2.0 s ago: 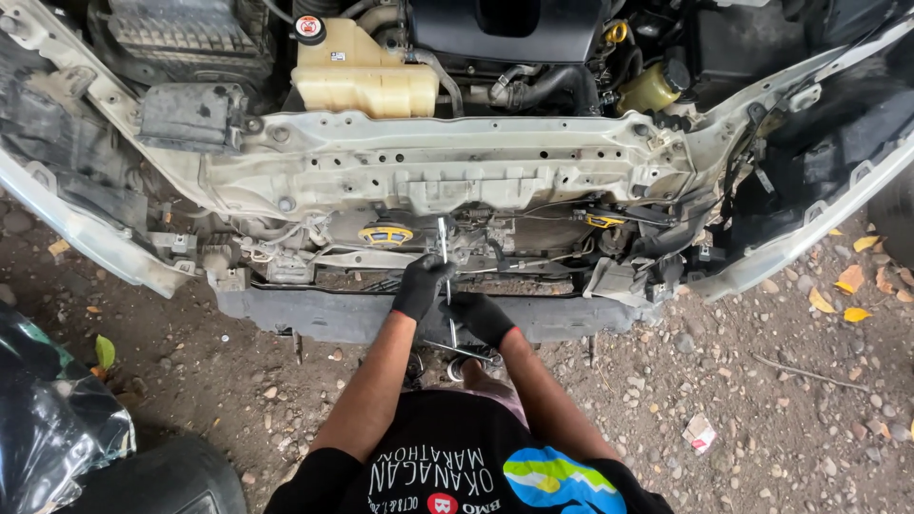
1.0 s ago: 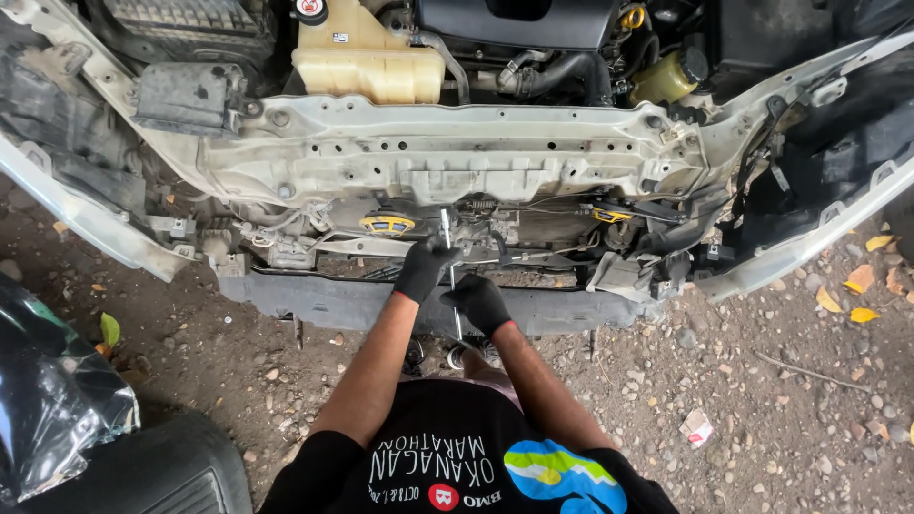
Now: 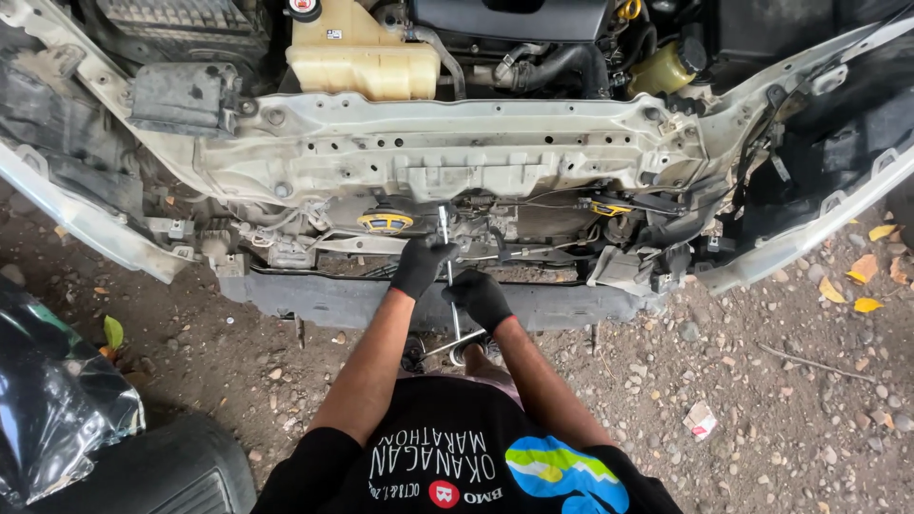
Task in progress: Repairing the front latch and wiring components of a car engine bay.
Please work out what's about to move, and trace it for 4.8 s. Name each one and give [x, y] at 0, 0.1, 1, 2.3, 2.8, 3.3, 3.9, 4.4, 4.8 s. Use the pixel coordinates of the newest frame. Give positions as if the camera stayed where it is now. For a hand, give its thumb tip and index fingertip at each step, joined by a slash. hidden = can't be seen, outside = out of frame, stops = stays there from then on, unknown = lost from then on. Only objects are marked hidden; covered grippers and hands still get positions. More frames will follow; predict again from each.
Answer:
metal T-handle socket wrench: [450, 276] [449, 275] [449, 268] [547, 350] [578, 365] [560, 283] [523, 293] [532, 276] [532, 275]
left hand: [456, 246]/[448, 243] [455, 246]/[451, 244] [437, 207]/[440, 210] outside outside unknown
right hand: [447, 288]/[449, 290] [447, 288]/[444, 291] [448, 285]/[445, 284] [544, 363]/[540, 364] [573, 387]/[569, 388] [562, 304]/[558, 299] [525, 306]/[511, 309] [530, 297]/[528, 295] [533, 291]/[527, 293]

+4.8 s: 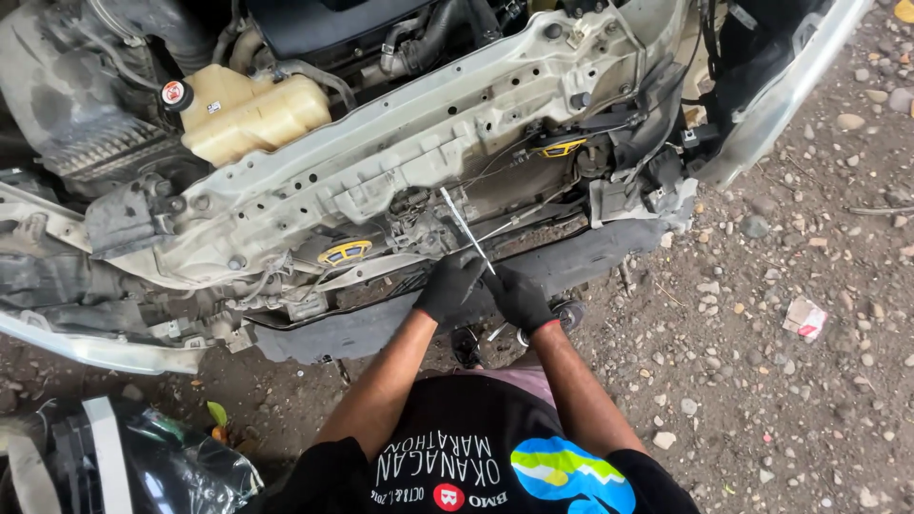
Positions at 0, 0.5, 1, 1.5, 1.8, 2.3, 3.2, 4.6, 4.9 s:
metal T-handle socket wrench: [483, 257] [483, 253] [472, 253] [463, 272] [460, 266] [487, 275] [465, 268] [454, 253] [457, 261]
left hand: [485, 261]/[484, 265] [484, 259]/[485, 266] [495, 333]/[483, 322] [486, 332]/[483, 330] [492, 325]/[491, 322] [510, 327]/[504, 323] [477, 317]/[475, 315] [462, 261]/[473, 262] [464, 260]/[472, 260]
right hand: [484, 273]/[486, 277] [484, 272]/[483, 279] [473, 275]/[479, 279] [469, 320]/[491, 319] [470, 328]/[490, 322] [416, 374]/[427, 359] [483, 348]/[477, 339] [463, 320]/[460, 309] [483, 313]/[481, 308]

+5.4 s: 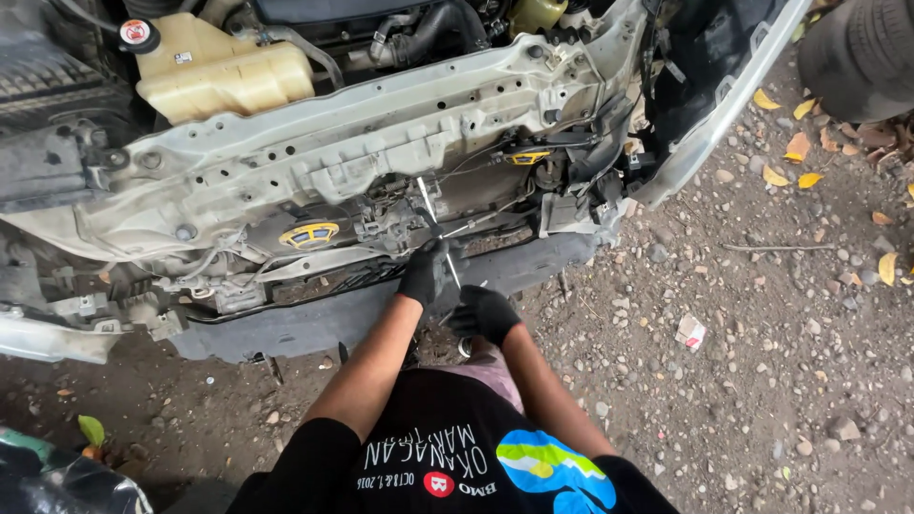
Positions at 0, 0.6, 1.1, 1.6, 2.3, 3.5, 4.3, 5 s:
left hand: [443, 241]/[454, 244] [440, 240]/[455, 245] [457, 258]/[450, 261] [454, 254]/[456, 253] [454, 246]/[449, 243] stops
right hand: [455, 296]/[450, 299] [462, 300]/[452, 293] [460, 312]/[453, 294] [464, 271]/[464, 272] [451, 284]/[460, 282] [447, 280]/[441, 281] [447, 282]/[456, 278] [447, 274]/[451, 278]

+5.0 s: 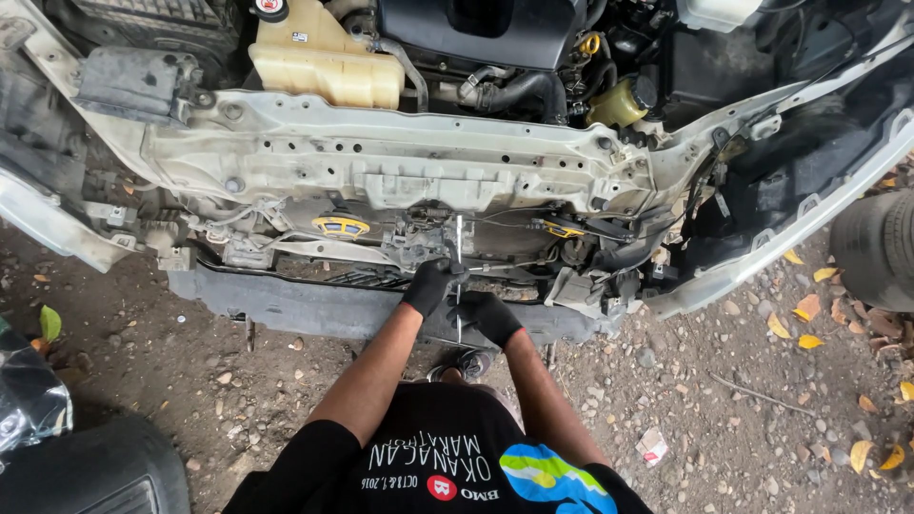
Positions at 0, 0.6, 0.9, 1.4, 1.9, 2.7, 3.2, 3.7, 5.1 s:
metal T-handle socket wrench: [460, 280] [462, 278] [465, 278] [464, 278] [457, 282] [456, 287] [458, 291] [460, 304] [367, 339]
left hand: [468, 273]/[462, 273] [469, 272]/[468, 271] [460, 265]/[461, 252] [455, 246]/[447, 247] [461, 330]/[461, 320] [469, 323]/[467, 327] [473, 330]/[469, 329] [447, 345]/[442, 342] [372, 367]/[367, 358]
right hand: [455, 303]/[456, 308] [456, 300]/[454, 305] [460, 295]/[464, 298] [461, 293]/[460, 293] [450, 300]/[456, 299] [466, 219]/[466, 222] [461, 222]/[452, 226] [485, 253]/[484, 252] unknown

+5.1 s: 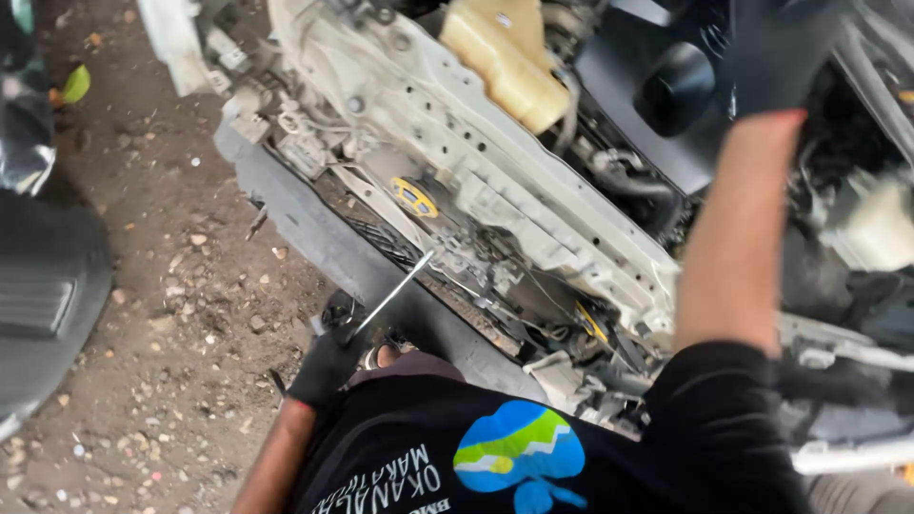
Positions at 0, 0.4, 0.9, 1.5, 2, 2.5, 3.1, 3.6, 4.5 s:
metal T-handle socket wrench: [380, 307] [479, 276] [527, 435] [508, 454] [506, 424] [558, 401] [665, 148] [653, 146] [650, 196]
metal hood latch with cable: [484, 257] [484, 257] [484, 257] [500, 267] [478, 276] [498, 269] [464, 293] [468, 297] [478, 304]
left hand: [369, 335]/[369, 322] [477, 318]/[481, 323] [493, 336]/[522, 296] [491, 267]/[502, 252] [475, 280]/[473, 267] [490, 277]/[500, 258] [455, 310]/[465, 280] [459, 325]/[463, 291] [471, 328]/[476, 296]

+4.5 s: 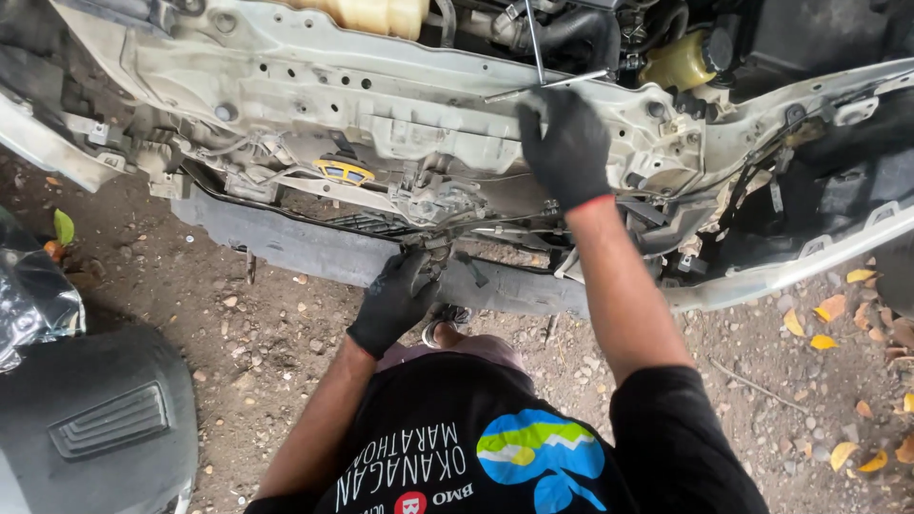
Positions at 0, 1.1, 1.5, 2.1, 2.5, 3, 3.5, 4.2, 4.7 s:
metal hood latch with cable: [434, 260] [469, 281] [463, 272] [459, 249] [460, 244] [469, 248] stops
left hand: [436, 287]/[426, 253] [472, 324]/[471, 302] [453, 273]/[444, 249] [466, 250]/[465, 222] [469, 246]/[469, 233] [469, 245]/[468, 234] [469, 247]/[467, 242] [469, 242]/[469, 232] [469, 241]/[468, 230]
right hand: [521, 108]/[533, 99] [484, 267]/[473, 257] [478, 261]/[470, 251] [474, 259]/[478, 256] [481, 230]/[471, 221] [483, 235]/[478, 231] stops

